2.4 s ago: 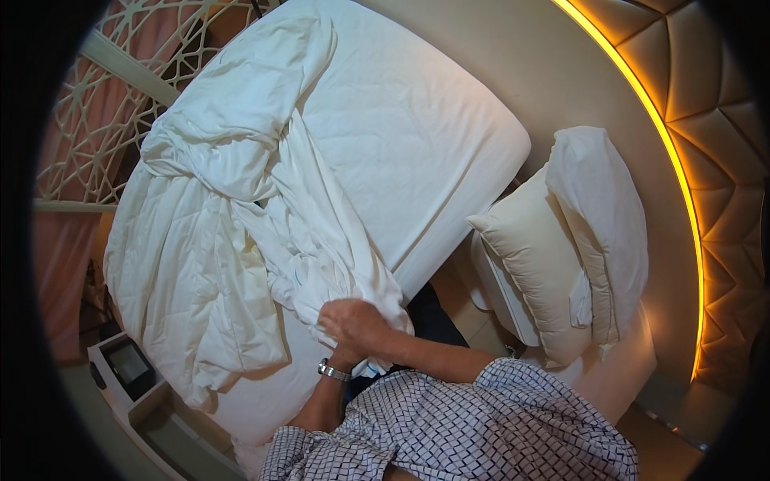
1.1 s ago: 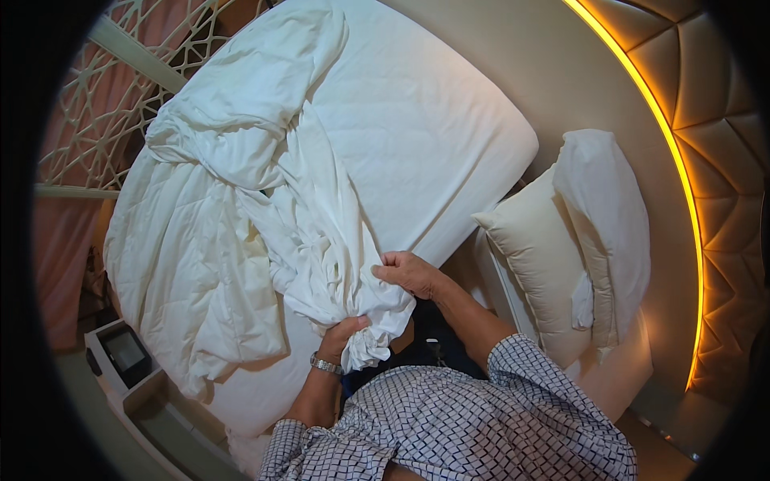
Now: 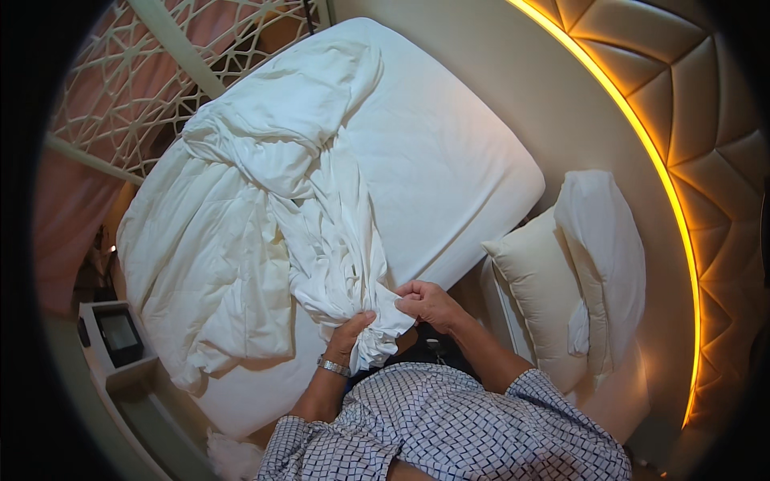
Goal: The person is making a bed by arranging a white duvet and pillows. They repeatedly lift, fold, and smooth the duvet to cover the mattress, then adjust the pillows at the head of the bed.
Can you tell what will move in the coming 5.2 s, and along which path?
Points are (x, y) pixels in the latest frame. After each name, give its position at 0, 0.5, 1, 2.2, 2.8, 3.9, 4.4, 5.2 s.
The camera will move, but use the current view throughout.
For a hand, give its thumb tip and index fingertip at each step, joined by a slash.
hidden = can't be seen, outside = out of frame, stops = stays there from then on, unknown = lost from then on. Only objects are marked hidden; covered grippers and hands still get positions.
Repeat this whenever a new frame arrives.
white duvet cover with blue stripe: (301, 174) (283, 194) (266, 207) (259, 208) hidden hidden hidden hidden
cream-white quilted duvet: (211, 259) (211, 259) (211, 259) (211, 259) (211, 259) (211, 272) (216, 279) (210, 288)
left hand: (371, 312)/(385, 311) (327, 352)/(317, 332) (310, 361)/(297, 356) (344, 352)/(316, 349) (290, 365)/(297, 360) (255, 375)/(260, 372) (262, 361)/(262, 356) (278, 350)/(279, 358)
right hand: (396, 303)/(395, 299) (335, 348)/(337, 346) (313, 359)/(302, 344) unknown

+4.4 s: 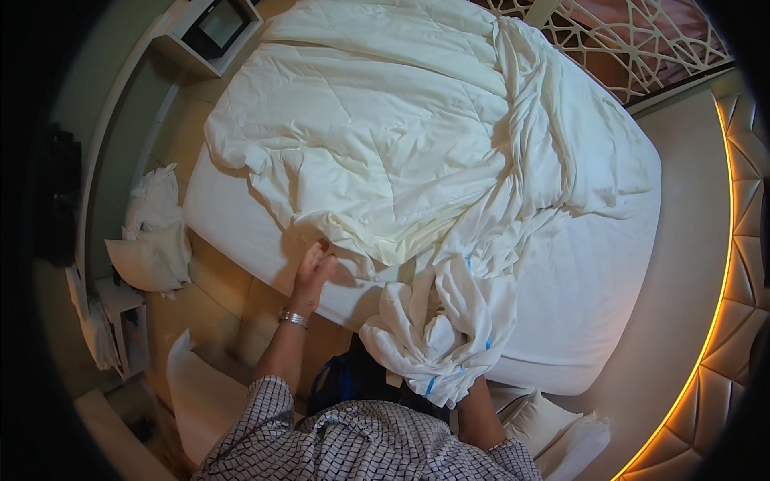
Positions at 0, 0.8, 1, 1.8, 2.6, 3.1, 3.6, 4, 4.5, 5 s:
white duvet cover with blue stripe: hidden hidden hidden (531, 211) (530, 241) (546, 282) (534, 240) (536, 237) (479, 194) (502, 256)
cream-white quilted duvet: (367, 126) (370, 139) (370, 137) (372, 131) (381, 92) (373, 88) (382, 100) (380, 84) (287, 30) (280, 71)
left hand: (328, 257)/(325, 244) (393, 311)/(379, 311) (407, 299)/(392, 301) (402, 325)/(407, 333) (317, 250)/(316, 216) (288, 217)/(300, 198) (398, 313)/(407, 310) (467, 199)/(482, 202) (193, 179)/(204, 173) (248, 196)/(249, 191)

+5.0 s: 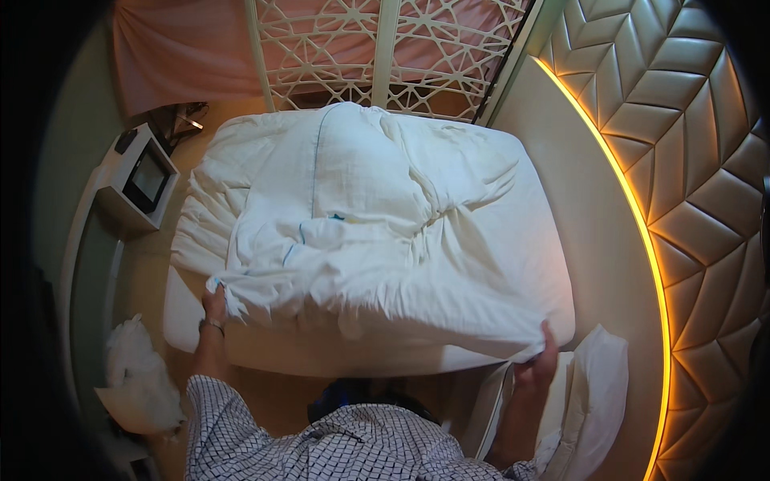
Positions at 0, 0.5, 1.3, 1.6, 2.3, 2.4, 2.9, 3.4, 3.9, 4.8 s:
white duvet cover with blue stripe: (373, 234) (359, 237) (360, 240) (361, 243) (356, 246) (353, 248) (339, 230) (320, 218) (332, 211) (416, 251)
cream-white quilted duvet: (223, 192) (224, 162) (222, 193) (217, 195) (206, 210) (203, 212) (194, 205) (189, 199) (200, 187) (264, 215)
left hand: (220, 282)/(220, 281) (142, 275)/(139, 274) (313, 307)/(315, 325) (294, 304)/(296, 317) (287, 255)/(289, 262) (318, 290)/(316, 290) (343, 282)/(332, 258) (353, 291)/(336, 254) (324, 281)/(335, 257) (308, 259)/(319, 259)
right hand: (546, 322)/(531, 313) (619, 328)/(604, 317) (604, 318)/(584, 302) (605, 315)/(587, 298) (608, 265)/(589, 253) (605, 254)/(585, 242) (609, 203)/(590, 186) (590, 163)/(559, 148) (589, 185)/(565, 175) (568, 143)/(564, 127)

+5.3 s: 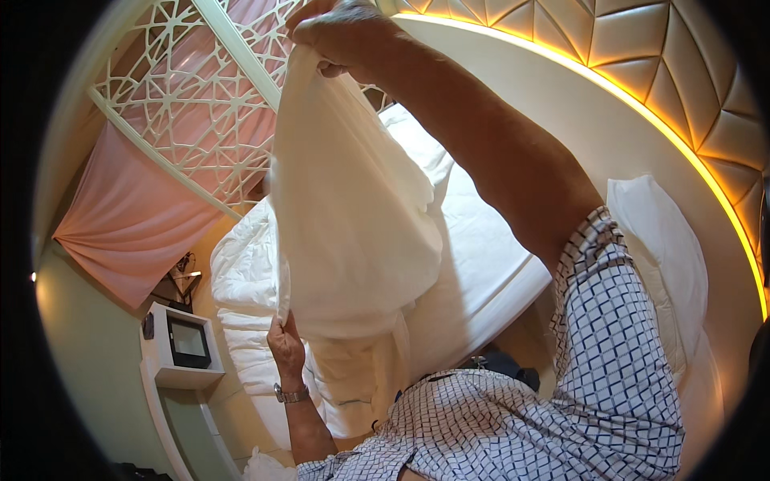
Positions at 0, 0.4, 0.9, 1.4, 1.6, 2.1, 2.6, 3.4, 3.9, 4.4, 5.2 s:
white duvet cover with blue stripe: (349, 240) (350, 227) (360, 222) (366, 200) (417, 198) (410, 214) (370, 245) (354, 254) stops
cream-white quilted duvet: (247, 307) (257, 299) (254, 278) (241, 220) (266, 239) (270, 269) (259, 303) (247, 304) (247, 306) (248, 292) (246, 296)
left hand: (285, 312)/(293, 319) (316, 297)/(311, 294) (336, 303)/(327, 299) (238, 275)/(226, 261) (401, 240)/(381, 218) (474, 265)/(469, 253) (444, 301)/(435, 290) (275, 383)/(274, 382) (358, 331)/(376, 330) (329, 336)/(342, 346) (355, 338)/(354, 329)
right hand: (294, 29)/(288, 23) (277, 19)/(275, 16) (333, 33)/(331, 27) (521, 56)/(515, 54) (592, 61)/(588, 59) (528, 231)/(526, 206) (477, 248)/(469, 243) (470, 223)/(462, 218) (460, 228)/(454, 223) stops

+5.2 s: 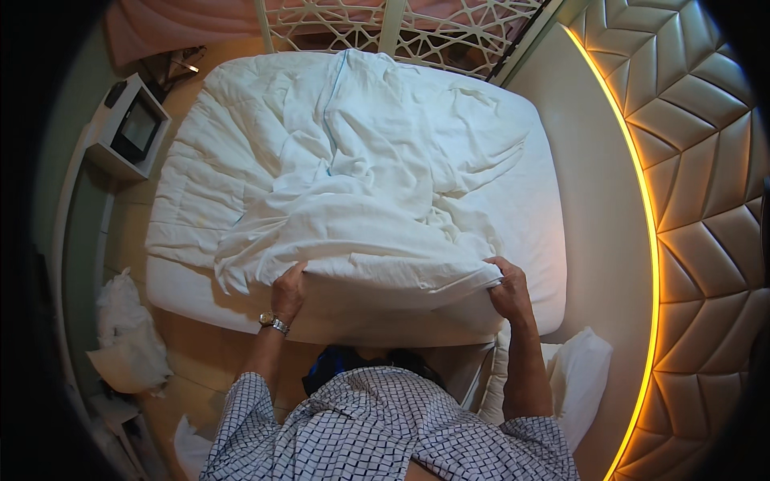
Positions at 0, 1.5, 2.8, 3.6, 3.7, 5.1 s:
white duvet cover with blue stripe: (367, 198) (356, 199) (399, 200) (458, 209) (458, 206) (379, 180)
cream-white quilted duvet: (223, 156) (206, 173) (155, 244) (283, 173) (283, 169) (198, 188)
left hand: (300, 273)/(304, 264) (294, 280)/(284, 274) (292, 234)/(286, 219) (373, 205)/(367, 208) (377, 204)/(374, 208) (368, 198)/(365, 170)
right hand: (484, 273)/(483, 262) (493, 306)/(491, 295) (604, 292)/(601, 283) (575, 333)/(579, 328) (573, 336)/(578, 331) (547, 340)/(551, 336)

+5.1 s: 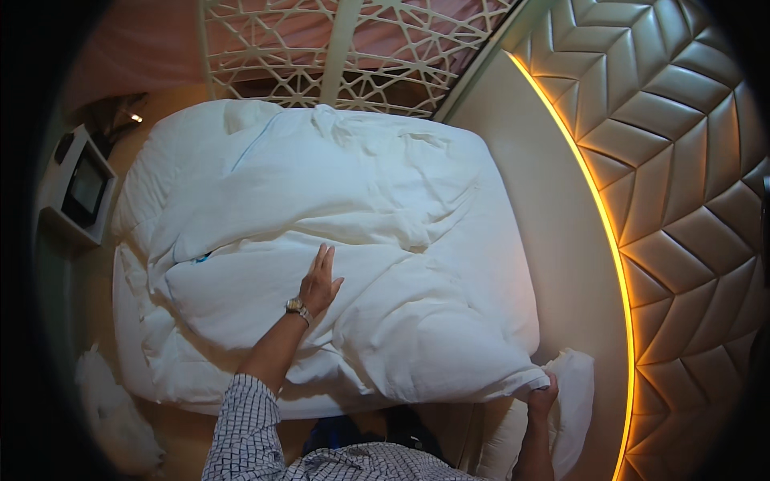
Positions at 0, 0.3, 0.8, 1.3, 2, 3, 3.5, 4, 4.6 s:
white duvet cover with blue stripe: (343, 253) (360, 253) (368, 248) (377, 261) (416, 294) (337, 294) (346, 302) (343, 289) (324, 295)
cream-white quilted duvet: (156, 283) (158, 239) (195, 185) (178, 226) (218, 217) (179, 295) (180, 355) (167, 340) (174, 339)
left hand: (338, 279)/(332, 251) (338, 268)/(336, 264) (170, 221)/(169, 216) (334, 256)/(328, 241) (259, 230)/(262, 231) (285, 384)/(281, 382) (328, 364)/(333, 358) (223, 344)/(228, 339) (310, 367)/(310, 360)
right hand: (537, 378)/(540, 374) (530, 393)/(533, 389) (525, 370)/(528, 364) (530, 404)/(532, 399) (508, 473)/(508, 467) (576, 333)/(565, 328) (595, 286)/(582, 282) (584, 270)/(571, 267) (575, 277)/(562, 275)

